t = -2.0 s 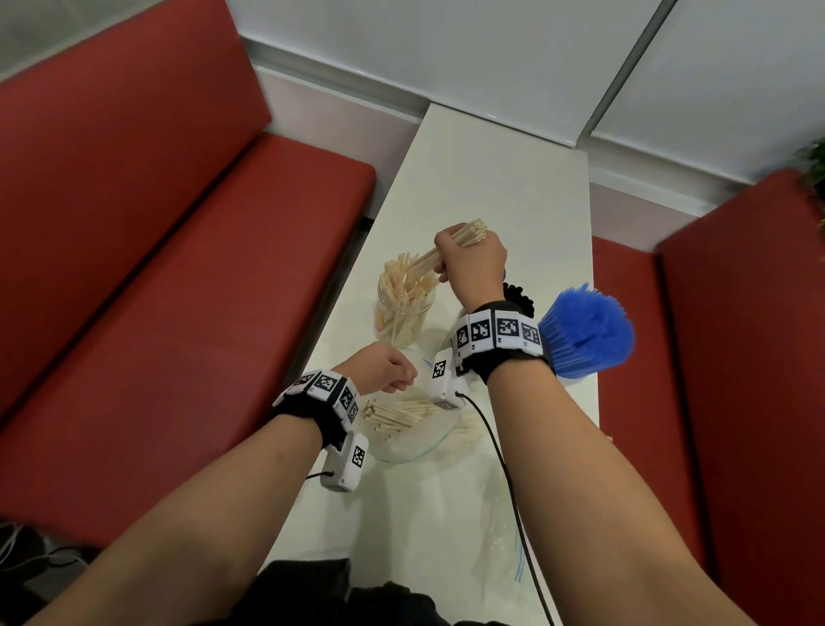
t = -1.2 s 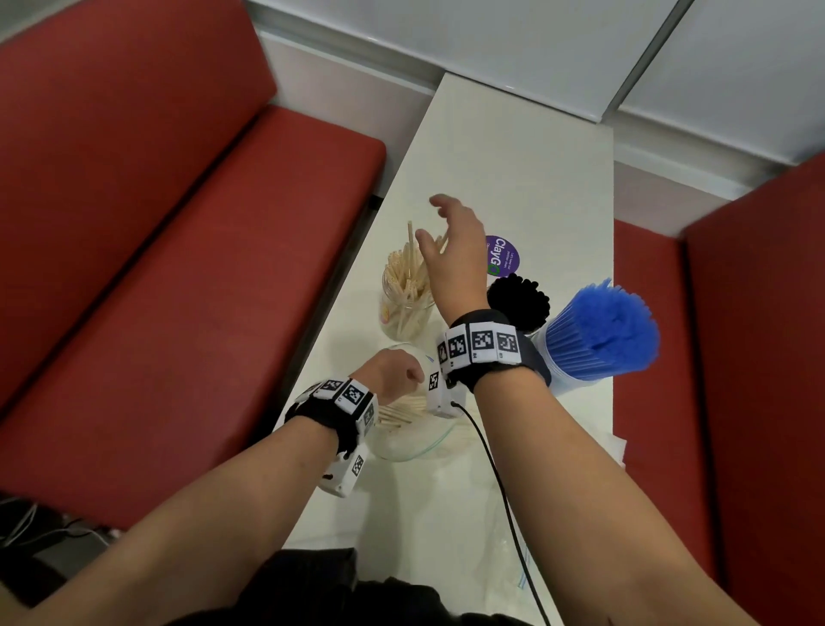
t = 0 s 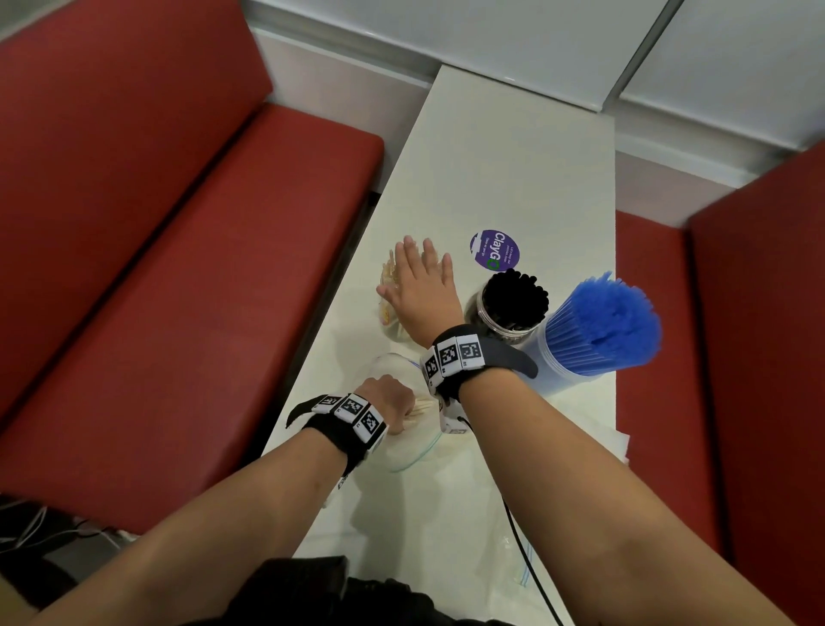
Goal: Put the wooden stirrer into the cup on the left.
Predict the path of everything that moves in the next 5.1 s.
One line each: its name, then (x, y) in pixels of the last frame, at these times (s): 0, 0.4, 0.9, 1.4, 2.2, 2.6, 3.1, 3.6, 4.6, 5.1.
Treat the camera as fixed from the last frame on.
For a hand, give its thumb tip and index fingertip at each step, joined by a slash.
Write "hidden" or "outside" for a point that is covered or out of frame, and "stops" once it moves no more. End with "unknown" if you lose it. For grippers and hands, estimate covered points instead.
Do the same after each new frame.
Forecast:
bunch of wooden stirrers: hidden hidden (402, 401) (412, 361) (456, 285) (434, 344) (430, 342) (436, 324) (478, 249) (434, 254)
clear plastic zip bag: (411, 430) (411, 430) (403, 443) (429, 434) stops
left hand: (391, 421)/(392, 416) (385, 425)/(388, 416) (395, 405)/(396, 393) (407, 308)/(408, 343) (410, 336)/(445, 352) (422, 346)/(442, 355) (428, 364)/(426, 372) (414, 345)/(416, 358) (413, 347)/(423, 360) (424, 373)/(430, 375)
right hand: (384, 283)/(402, 242) (422, 276)/(408, 253) (414, 416)/(395, 384) (409, 386)/(412, 390) (435, 280)/(432, 288) (403, 303)/(419, 326) (397, 298)/(416, 337) (408, 326)/(413, 334) (468, 237)/(468, 246) (418, 248)/(431, 243)

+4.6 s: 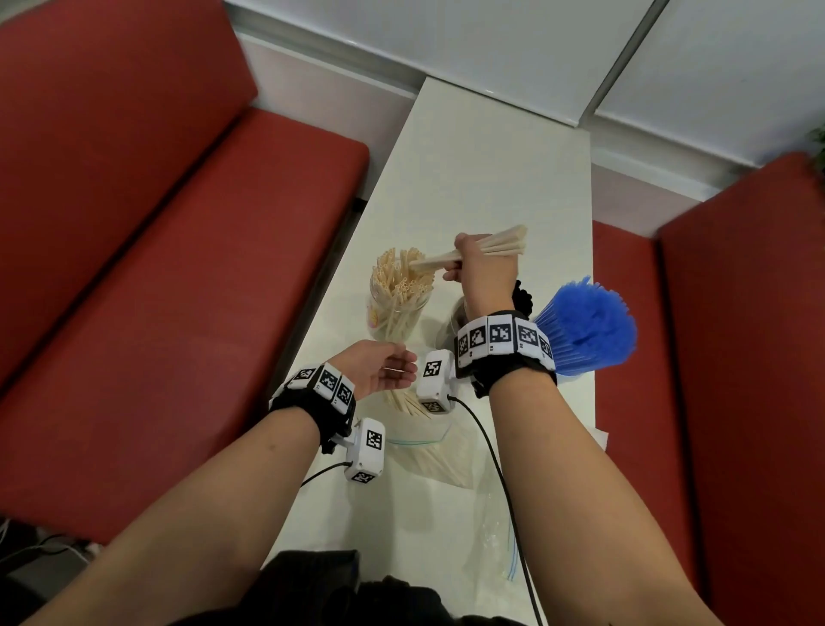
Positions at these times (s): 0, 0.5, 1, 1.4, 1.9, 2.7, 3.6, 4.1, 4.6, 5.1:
bunch of wooden stirrers: (467, 253) (423, 257) hidden hidden hidden hidden hidden hidden hidden hidden
bunch of wooden stirrers: hidden hidden hidden hidden hidden hidden (410, 435) (421, 432) (420, 436) (441, 422)
clear plastic zip bag: (423, 436) (423, 436) (423, 436) (423, 436) (423, 436) (397, 437) (411, 443) (420, 445) (423, 444) (429, 444)
left hand: (403, 349)/(412, 361) (413, 374)/(419, 376) (408, 366)/(410, 373) (408, 394)/(410, 394) (404, 394)/(398, 390) (389, 426)/(389, 413) (391, 433)/(389, 420) (411, 445)/(419, 424) (413, 441)/(402, 429) (432, 424)/(434, 415)
right hand: (456, 241)/(456, 250) (408, 251)/(420, 247) (380, 264)/(403, 231) (380, 266)/(380, 231) (384, 263)/(387, 231) (414, 413)/(409, 413) (441, 445)/(434, 423) (453, 433)/(433, 419) (469, 444)/(451, 424) (455, 431)/(441, 413)

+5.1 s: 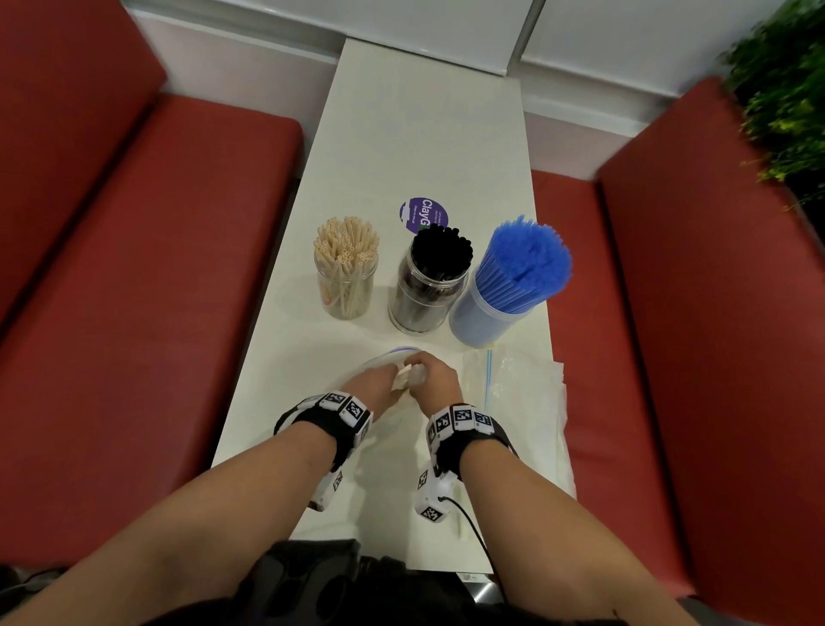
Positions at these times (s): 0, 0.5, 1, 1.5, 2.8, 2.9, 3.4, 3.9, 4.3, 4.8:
bunch of wooden stirrers: (405, 379) (405, 386) (374, 329) (375, 299) (364, 256) (365, 247) (376, 190) (374, 187) (368, 201) (377, 198)
left hand: (396, 383)/(397, 375) (403, 400)/(398, 398) (407, 310)/(386, 314) (420, 276)/(395, 297) (356, 275)/(361, 288) (353, 273)/(358, 286) (384, 346)/(386, 360) (375, 385)/(380, 380) (371, 400)/(381, 380) (367, 405)/(375, 379)
right hand: (419, 385)/(403, 371) (436, 388)/(422, 375) (414, 373)/(406, 368) (389, 308)/(355, 323) (333, 220)/(352, 251) (335, 225)/(351, 251) (363, 170)/(371, 187) (361, 171)/(371, 191) (356, 183)/(358, 202) (370, 176)/(377, 198)

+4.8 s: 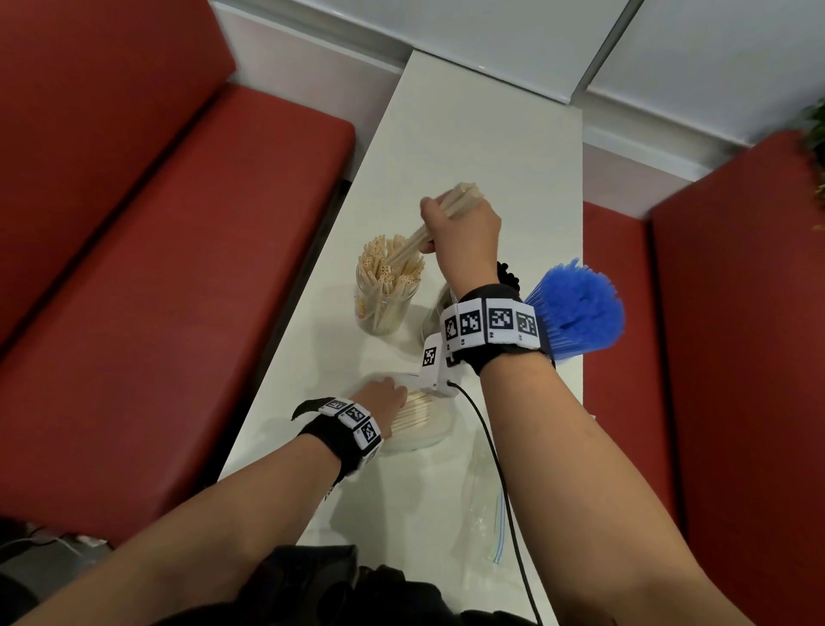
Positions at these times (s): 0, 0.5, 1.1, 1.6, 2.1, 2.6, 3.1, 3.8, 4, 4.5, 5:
bunch of wooden stirrers: (432, 226) (414, 251) hidden hidden hidden hidden hidden hidden hidden hidden hidden
bunch of wooden stirrers: hidden hidden hidden hidden hidden (424, 413) (420, 414) (416, 393) (420, 381) (434, 336) (415, 336)
clear plastic zip bag: (411, 416) (411, 416) (411, 416) (411, 416) (392, 405) (409, 417) (412, 423) (395, 411) stops
left hand: (385, 428)/(396, 401) (380, 425)/(394, 392) (384, 407)/(386, 396) (387, 400)/(391, 393) (401, 392)/(402, 385) (399, 413)/(405, 407) (400, 425)/(399, 416) (446, 407)/(439, 395) (452, 407)/(437, 382) (411, 322)/(418, 361) (399, 330)/(415, 353)
right hand: (429, 204)/(431, 226) (398, 243)/(409, 245) (373, 254)/(386, 208) (366, 263)/(390, 225) (393, 383)/(386, 387) (447, 432)/(437, 403) (461, 422)/(447, 411) (407, 377)/(403, 349) (414, 328)/(419, 348) (449, 248)/(461, 278) (394, 271)/(422, 271)

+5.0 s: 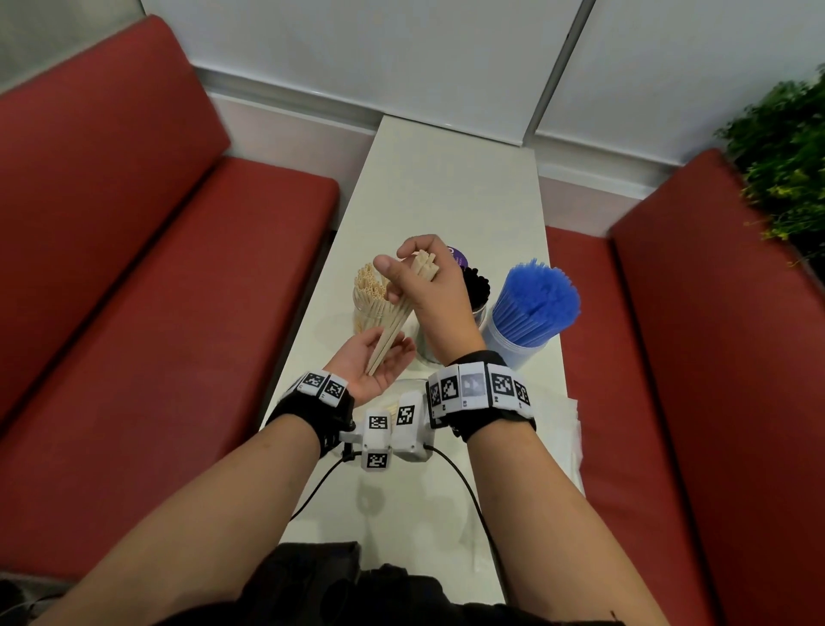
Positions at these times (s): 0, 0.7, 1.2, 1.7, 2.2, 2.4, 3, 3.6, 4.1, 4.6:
bunch of wooden stirrers: (401, 312) (388, 339) (387, 311) (408, 242) (403, 271) (397, 271) hidden hidden hidden hidden
clear plastic zip bag: (391, 403) (391, 403) (391, 403) (391, 403) (391, 403) (391, 403) (391, 403) (391, 403) (373, 385) (391, 401)
left hand: (390, 327)/(405, 341) (407, 353)/(397, 367) (381, 343)/(379, 348) (402, 386)/(402, 391) (387, 423)/(394, 401) (376, 421)/(383, 396) (370, 402)/(372, 389) (373, 389)/(373, 381) (388, 390)/(386, 385) (387, 412)/(383, 402)
right hand: (379, 261)/(401, 261) (357, 307)/(378, 323) (370, 311)/(374, 313) (399, 238)/(396, 243) (389, 272)/(389, 278) (380, 277)/(386, 280) (362, 287)/(376, 259) (355, 283)/(371, 250) (381, 368)/(369, 375) (420, 416)/(405, 388)

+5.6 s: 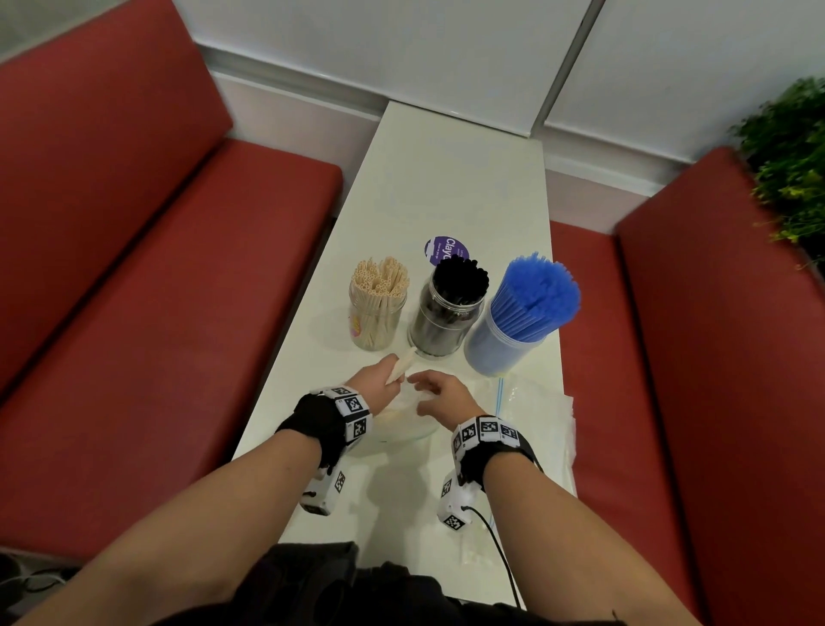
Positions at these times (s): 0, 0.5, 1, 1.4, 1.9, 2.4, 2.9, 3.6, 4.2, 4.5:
bunch of wooden stirrers: (397, 372) (403, 339) (401, 312) (405, 305) (408, 272) (382, 268) (377, 294) (416, 229) (414, 244) (435, 242)
left hand: (397, 381)/(397, 377) (411, 367)/(409, 301) (408, 339)/(389, 262) (411, 338)/(389, 265) (384, 278)/(405, 321) (378, 293)/(399, 294) (381, 316)/(387, 329) (374, 332)/(388, 353) (374, 393)/(369, 401) (371, 396)/(367, 402)
right hand: (422, 411)/(408, 383) (379, 343)/(382, 351) (386, 305)/(382, 315) (401, 274)/(403, 291) (405, 216)/(409, 227) (344, 234)/(366, 253) (338, 270)/(360, 290) (399, 227)/(402, 230) (407, 238)/(406, 241) (432, 233)/(436, 238)

